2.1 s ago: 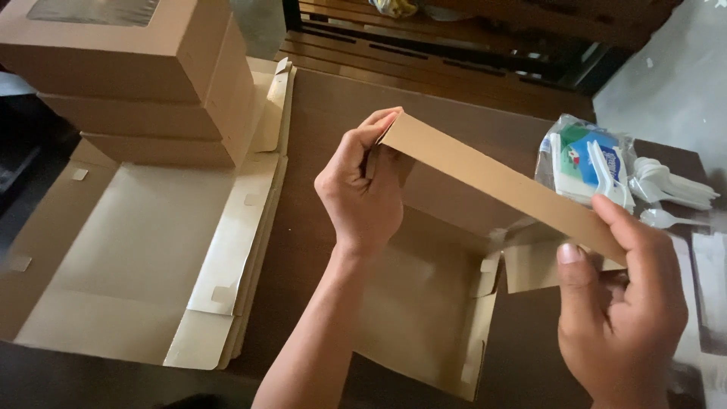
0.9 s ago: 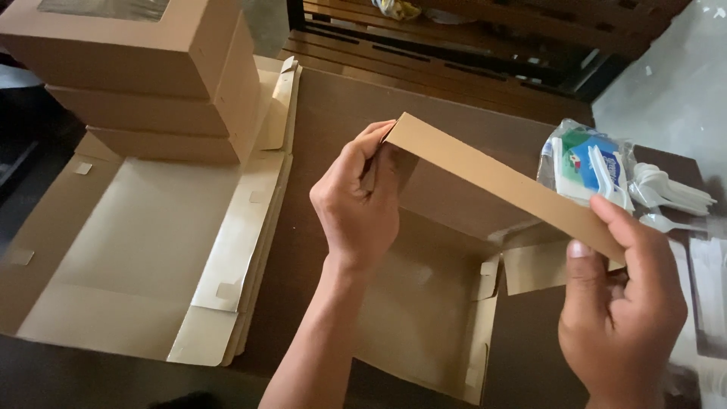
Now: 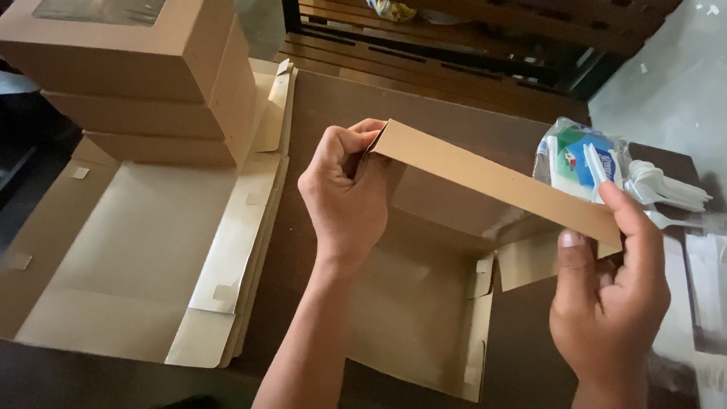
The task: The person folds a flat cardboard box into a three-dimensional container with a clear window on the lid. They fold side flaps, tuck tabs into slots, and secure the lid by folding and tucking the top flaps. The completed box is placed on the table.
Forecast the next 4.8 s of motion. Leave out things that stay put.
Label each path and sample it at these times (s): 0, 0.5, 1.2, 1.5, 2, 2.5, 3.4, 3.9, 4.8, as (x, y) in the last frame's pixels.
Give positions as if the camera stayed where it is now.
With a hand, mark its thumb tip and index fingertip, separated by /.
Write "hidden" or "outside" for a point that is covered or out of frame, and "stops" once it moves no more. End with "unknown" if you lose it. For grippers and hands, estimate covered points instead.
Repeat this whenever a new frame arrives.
brown cardboard box with window lid: (445, 254) (443, 245) (459, 245) (436, 236) (453, 237) (458, 236) (465, 232) (454, 228) (451, 226)
left hand: (387, 151)/(380, 155) (366, 147)/(375, 134) (478, 169)/(459, 120) (552, 253)/(578, 223) (585, 195)/(583, 181) (568, 194)/(573, 189) (562, 199)/(559, 198) (551, 199)/(550, 197) (553, 201)/(550, 196)
right hand: (575, 233)/(606, 190) (570, 226)/(612, 186) (545, 192)/(554, 209) (537, 204)/(550, 210) (546, 205)/(562, 190) (584, 195)/(588, 187) (594, 198)/(577, 196) (581, 193)/(571, 192) (559, 198)/(558, 195)

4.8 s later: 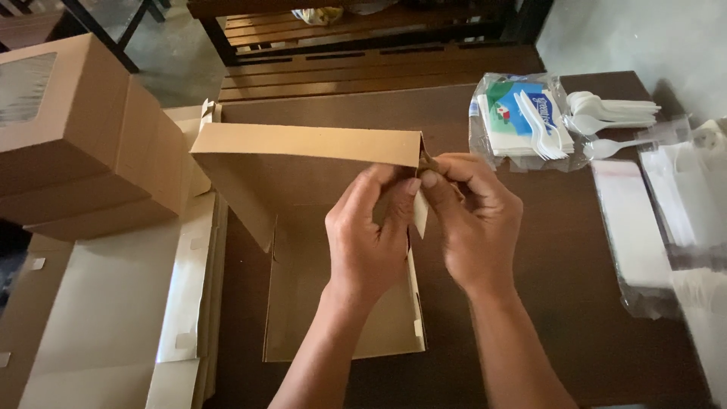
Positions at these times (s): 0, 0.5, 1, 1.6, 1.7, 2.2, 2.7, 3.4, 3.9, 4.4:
brown cardboard box with window lid: (324, 229) (318, 230) (312, 223) (323, 210) (336, 206) (342, 222) (357, 223) (358, 222) (361, 219) (365, 217)
left hand: (409, 178)/(408, 174) (407, 179)/(404, 179) (401, 177)/(400, 173) (394, 220)/(391, 164) (324, 227)/(334, 204) (254, 163)/(248, 137) (267, 190)/(260, 153) (264, 193)/(258, 160) (271, 195)/(263, 157) (274, 193)/(265, 156)
right hand: (425, 172)/(424, 168) (427, 182)/(424, 180) (417, 192)/(413, 176) (428, 160)/(447, 127) (444, 156)/(455, 116) (447, 116)/(432, 77) (455, 106)/(444, 105) (461, 114)/(446, 133) (457, 115)/(438, 119) (468, 106)/(449, 132)

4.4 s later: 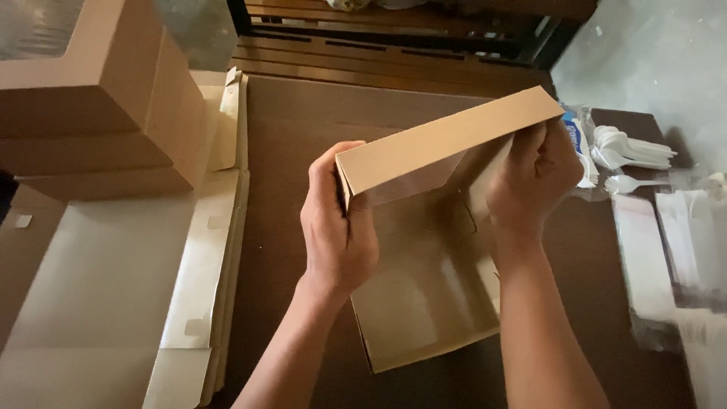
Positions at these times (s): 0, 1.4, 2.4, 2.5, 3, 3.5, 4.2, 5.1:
brown cardboard box with window lid: (432, 223) (429, 223) (420, 232) (418, 231) (413, 232) (425, 258) (417, 270) (397, 207)
left hand: (348, 185)/(352, 144) (352, 191)/(351, 149) (337, 229)/(338, 207) (332, 230)/(337, 208) (323, 231)/(332, 211) (314, 247)/(328, 207) (317, 297)/(308, 255) (420, 291)/(413, 236)
right hand: (549, 125)/(518, 148) (531, 118)/(538, 168) (479, 200)/(490, 226) (478, 204)/(488, 230) (473, 203)/(476, 214) (466, 227)/(461, 201) (489, 252)/(492, 209) (447, 290)/(448, 268)

